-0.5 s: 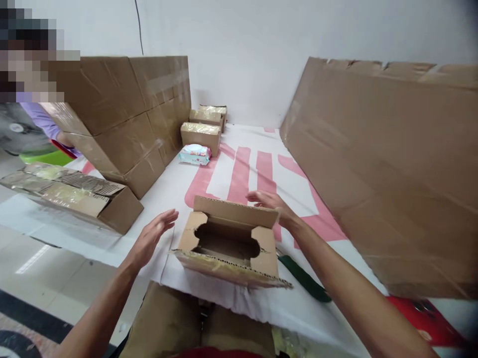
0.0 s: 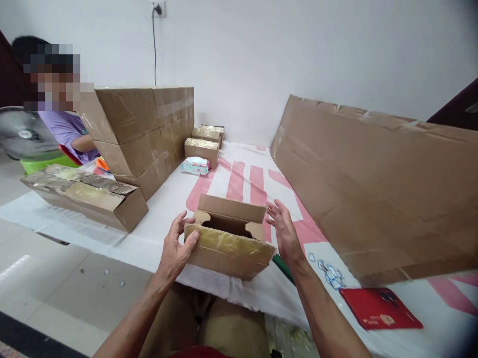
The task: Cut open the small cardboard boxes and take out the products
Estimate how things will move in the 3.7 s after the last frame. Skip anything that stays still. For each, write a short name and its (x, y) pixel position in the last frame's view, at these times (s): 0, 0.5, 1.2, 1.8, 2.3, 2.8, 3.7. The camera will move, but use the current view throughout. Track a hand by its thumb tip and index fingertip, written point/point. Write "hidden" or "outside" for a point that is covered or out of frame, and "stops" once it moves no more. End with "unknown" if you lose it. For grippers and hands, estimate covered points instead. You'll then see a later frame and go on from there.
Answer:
small cardboard box with yellow tape: (228, 241) (229, 245) (198, 181) (195, 169) (189, 167) stops
small taped cardboard box with torn top: (112, 203) (112, 203) (112, 203) (112, 203) (112, 203) (112, 203) (199, 239)
left hand: (196, 231)/(187, 212) (192, 243)/(183, 225) (179, 187)/(172, 181) (182, 177)/(170, 172) (194, 226)/(195, 215) (124, 229)/(126, 223) (155, 231)/(155, 218)
right hand: (273, 218)/(266, 205) (266, 261)/(268, 230) (208, 189)/(220, 172) (205, 183)/(213, 172) unknown

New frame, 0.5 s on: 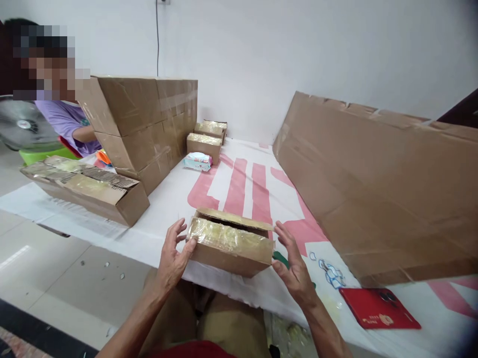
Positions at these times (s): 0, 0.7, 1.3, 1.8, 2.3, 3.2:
small cardboard box with yellow tape: (231, 242) (200, 177) (197, 164) (191, 163) stops
small taped cardboard box with torn top: (114, 197) (114, 197) (114, 197) (114, 197) (114, 197) (202, 235)
left hand: (195, 238)/(186, 221) (181, 182)/(174, 176) (184, 172)/(172, 167) (197, 222)/(197, 210) (126, 223)/(128, 217) (158, 226)/(158, 212)
right hand: (270, 258)/(272, 227) (211, 185)/(223, 168) (207, 179)/(215, 168) unknown

